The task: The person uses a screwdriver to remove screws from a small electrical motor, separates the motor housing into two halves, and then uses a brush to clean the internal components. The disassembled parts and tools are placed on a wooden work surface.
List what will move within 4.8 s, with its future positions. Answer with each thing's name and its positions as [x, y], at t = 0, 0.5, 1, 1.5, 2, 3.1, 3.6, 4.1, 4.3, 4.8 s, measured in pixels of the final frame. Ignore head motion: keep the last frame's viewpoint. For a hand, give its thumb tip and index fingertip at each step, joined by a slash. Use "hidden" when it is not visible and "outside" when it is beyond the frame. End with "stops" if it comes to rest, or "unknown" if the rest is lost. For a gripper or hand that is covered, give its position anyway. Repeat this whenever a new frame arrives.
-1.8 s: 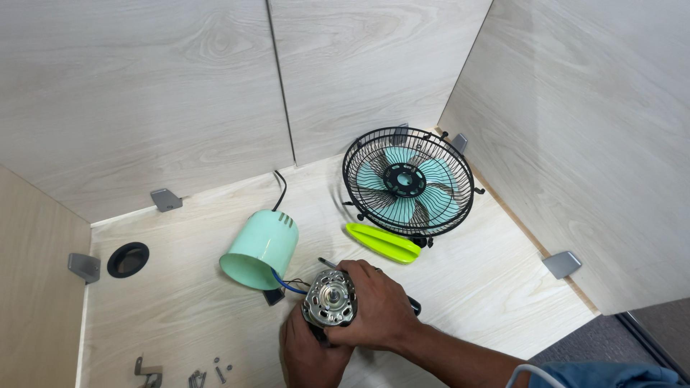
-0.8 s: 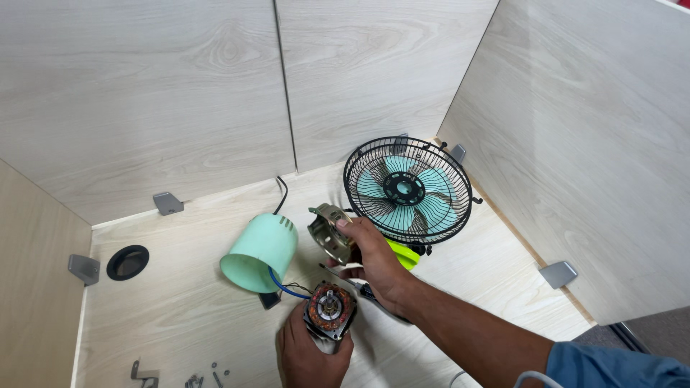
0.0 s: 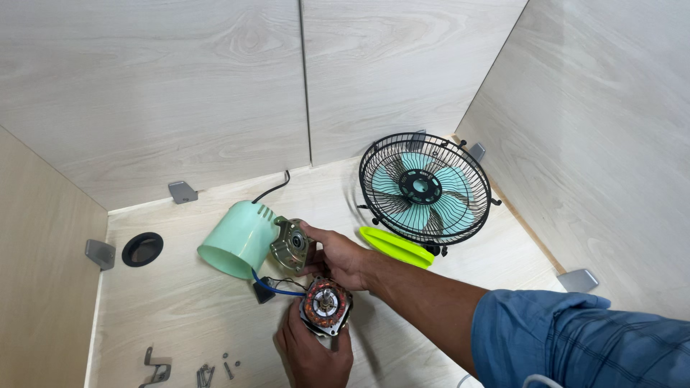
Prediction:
metal motor housing half: [293, 246] [313, 238] stops
metal motor housing half: [325, 328] [316, 317] [306, 318] [308, 321] [311, 321] [315, 306] [318, 301] [333, 304] [334, 304] [325, 300]
copper-wound motor stator: [326, 304] [316, 295] [313, 291] [315, 292] [316, 290] [301, 262] [288, 241] [280, 266] [275, 272] [250, 254]
metal rotor with shaft: [326, 303] [315, 293] [314, 289] [316, 290] [317, 289] [314, 297] [317, 294] [334, 297] [335, 298] [326, 295]
mint green motor cover: [239, 239] [239, 239] [239, 239] [239, 239] [239, 239] [239, 239] [232, 229] [229, 223] [224, 227] [206, 198]
left hand: [344, 328]/[296, 299] [332, 322]/[285, 297] [332, 320]/[275, 298] [328, 317]/[289, 288] [336, 316]/[287, 289] [341, 311]/[288, 290] [339, 311]/[286, 293] [350, 319]/[303, 286] [349, 320]/[303, 286] [344, 315]/[294, 285]
right hand: [303, 224]/[293, 257] [340, 223]/[322, 242] [317, 322]/[322, 271] [307, 323]/[320, 268] [315, 321]/[320, 271] [290, 290]/[310, 251] [282, 241]/[291, 230] [295, 291]/[281, 246] [296, 293]/[257, 255] [260, 265]/[249, 222]

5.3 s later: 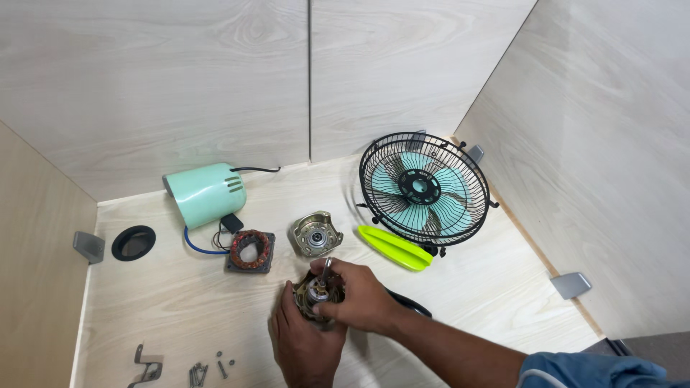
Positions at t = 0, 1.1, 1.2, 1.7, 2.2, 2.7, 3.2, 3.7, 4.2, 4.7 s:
metal motor housing half: [317, 300] [317, 311] [319, 304] [322, 305] [324, 305] [325, 306] [315, 317] [289, 325] [256, 326] [253, 336]
metal rotor with shaft: [319, 290] [306, 273] [299, 262] [289, 263] [281, 278] stops
neon green scrub brush: [395, 247] [395, 247] [395, 247] [395, 247] [395, 247] [400, 250] [408, 275] outside outside outside
left hand: [340, 313]/[286, 281] [345, 311]/[289, 285] [342, 310]/[291, 288] [344, 315]/[295, 285] [345, 315]/[294, 286] [345, 324]/[292, 289] [340, 334]/[290, 297] [301, 353]/[278, 298] [258, 305]/[256, 284] [215, 297]/[246, 282]
right hand: [318, 312]/[313, 272] [298, 287]/[307, 262] [297, 278]/[308, 260] [287, 271]/[302, 260] [306, 263]/[302, 251] [390, 287]/[384, 251] [412, 294]/[389, 265] [361, 377]/[317, 301] outside/[295, 331] outside/[286, 334]

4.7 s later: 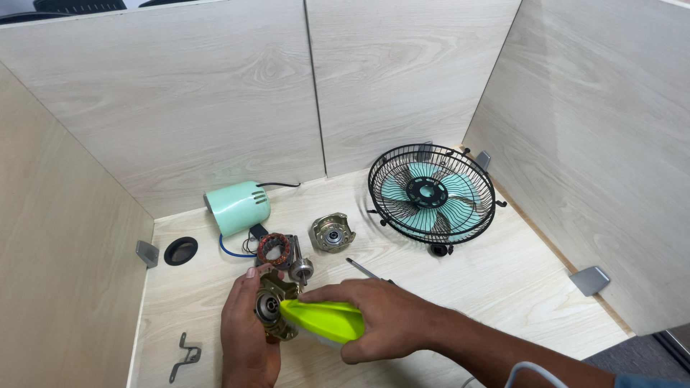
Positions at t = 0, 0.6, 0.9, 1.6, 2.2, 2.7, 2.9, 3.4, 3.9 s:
metal motor housing half: [277, 306] [277, 292] [277, 297] [283, 303] [282, 289] [276, 289] [284, 289] [328, 297] [290, 302]
neon green scrub brush: [323, 321] [318, 340] [321, 312] [331, 310] [335, 326] [332, 323] [339, 297] [346, 267] [320, 299]
left hand: [247, 272]/[271, 265] [261, 275]/[267, 265] [248, 274]/[261, 260] [257, 273]/[274, 264] [277, 269]/[275, 257] [248, 278]/[267, 250] [254, 279]/[274, 265] [329, 298]/[318, 280] [250, 262]/[286, 249]
right hand: [354, 355]/[300, 298] [335, 352]/[298, 306] [321, 309]/[312, 276] [363, 349]/[320, 288] [357, 334]/[308, 294] [356, 333]/[311, 290] [348, 316]/[322, 256] [343, 293]/[344, 229] [318, 329]/[312, 265]

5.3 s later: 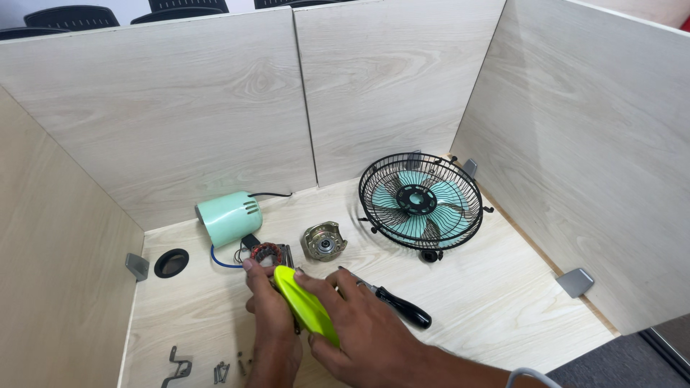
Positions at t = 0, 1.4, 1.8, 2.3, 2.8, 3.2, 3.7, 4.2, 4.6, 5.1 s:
metal motor housing half: hidden hidden [338, 328] [329, 346] [327, 350] [347, 361] [266, 320] [292, 306] [293, 307] [270, 294]
neon green scrub brush: [306, 306] [304, 287] [324, 244] [323, 288] [319, 293] [294, 313] [330, 281] [314, 261] [317, 261] [322, 274]
left hand: [245, 261]/[282, 269] [268, 263]/[306, 261] [315, 280]/[329, 284] [330, 317]/[347, 287] [325, 320]/[344, 294] [353, 329]/[382, 326] [243, 293]/[279, 283] [293, 314]/[301, 276] [298, 294]/[299, 271] [272, 277]/[276, 250]
right hand: [317, 343]/[303, 277] [311, 321]/[308, 253] [323, 258]/[320, 201] [357, 299]/[295, 261] [348, 307]/[294, 271] [331, 323]/[269, 290] [346, 288]/[306, 245] [309, 262]/[299, 219] [312, 266]/[299, 220] [322, 278]/[312, 239]

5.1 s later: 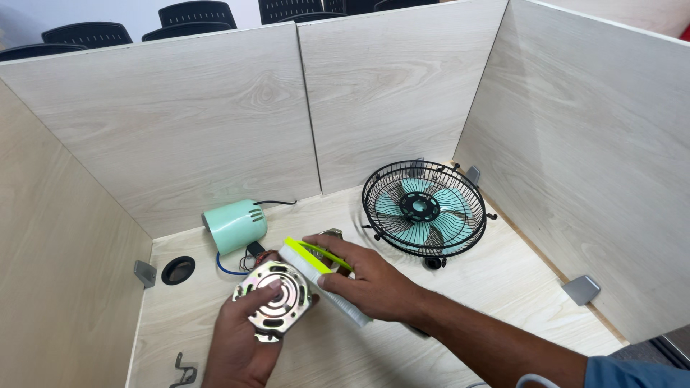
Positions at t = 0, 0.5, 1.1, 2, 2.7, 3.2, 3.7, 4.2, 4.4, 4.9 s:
metal motor housing half: [274, 299] [321, 319] [297, 309] [240, 282] [296, 299] [274, 296] [258, 290] [290, 295] [295, 293] [309, 289]
neon green scrub brush: [325, 279] [333, 260] [333, 275] [295, 303] [295, 251] [290, 269] [296, 290] [317, 269] [290, 305] [342, 247]
left hand: [276, 282]/[280, 255] [321, 307]/[332, 285] [299, 295]/[306, 278] [188, 269]/[226, 257] [250, 262]/[286, 244] [234, 262]/[266, 245] [221, 264]/[260, 248] [252, 268]/[283, 251] [256, 280]/[284, 265] [266, 274]/[293, 265]
right hand: [324, 282]/[314, 245] [325, 259]/[316, 218] [323, 278]/[308, 236] [284, 331]/[290, 264] [274, 265]/[270, 198] [289, 300]/[273, 236] [291, 325]/[280, 252] [305, 299]/[298, 232] [293, 345]/[273, 271] [331, 253]/[342, 213]

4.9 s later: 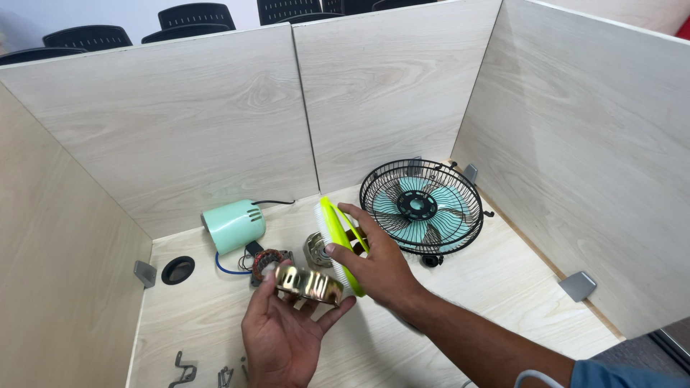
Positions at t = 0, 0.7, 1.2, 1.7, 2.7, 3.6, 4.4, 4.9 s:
metal motor housing half: [308, 286] [292, 287] [290, 280] [281, 285] [271, 269] [256, 242] [247, 308] [237, 308]
neon green scrub brush: [341, 245] [334, 220] [330, 265] [317, 310] [325, 318] [311, 286] [370, 321] [368, 328]
left hand: [265, 271]/[292, 263] [258, 288]/[282, 264] [248, 267]/[271, 250] [264, 262]/[259, 260] [270, 264]/[270, 242] [251, 249]/[248, 219] [239, 304]/[242, 296] [240, 310]/[237, 306]
right hand: [329, 250]/[341, 211] [329, 220]/[342, 175] [339, 292]/[307, 249] [331, 343]/[305, 291] [313, 326]/[295, 288] [310, 248]/[285, 269] [377, 345]/[374, 310] [374, 353]/[375, 321]

